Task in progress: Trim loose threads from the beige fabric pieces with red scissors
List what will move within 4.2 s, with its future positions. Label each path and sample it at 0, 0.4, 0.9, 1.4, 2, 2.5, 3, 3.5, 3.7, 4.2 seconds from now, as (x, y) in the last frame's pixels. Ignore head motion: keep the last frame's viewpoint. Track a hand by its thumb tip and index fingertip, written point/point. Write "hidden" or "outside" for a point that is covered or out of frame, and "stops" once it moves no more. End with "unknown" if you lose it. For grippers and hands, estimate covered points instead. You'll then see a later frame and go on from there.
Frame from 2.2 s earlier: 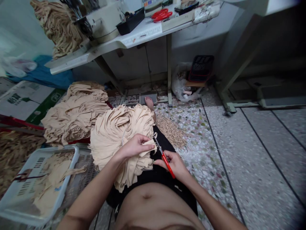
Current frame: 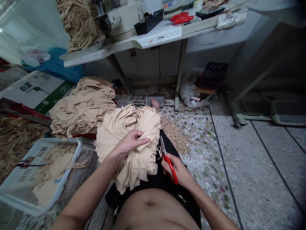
red-handled scissors: (168, 161) (165, 164) (164, 166) (167, 166) (171, 162) (170, 153) (160, 129) (177, 134) (173, 150) (175, 150)
beige fabric piece: (145, 141) (148, 143) (148, 145) (154, 148) (149, 169) hidden hidden hidden hidden hidden
beige fabric piece: hidden hidden hidden hidden hidden (144, 135) (145, 139) (151, 136) (150, 135) (153, 145)
left hand: (151, 141)/(150, 142) (154, 144)/(153, 146) (155, 147)/(152, 150) (162, 151)/(157, 155) (146, 174)/(148, 168) (144, 135)/(144, 133) (146, 146)/(144, 143) (152, 140)/(150, 137) (154, 137)/(151, 137) (159, 148)/(156, 150)
right hand: (160, 160)/(164, 166) (156, 163)/(160, 166) (156, 167)/(163, 171) (158, 165)/(165, 168) (161, 164)/(169, 168) (159, 152)/(165, 157) (147, 130)/(155, 131) (161, 136)/(168, 137) (162, 149)/(168, 153) (160, 152)/(167, 149)

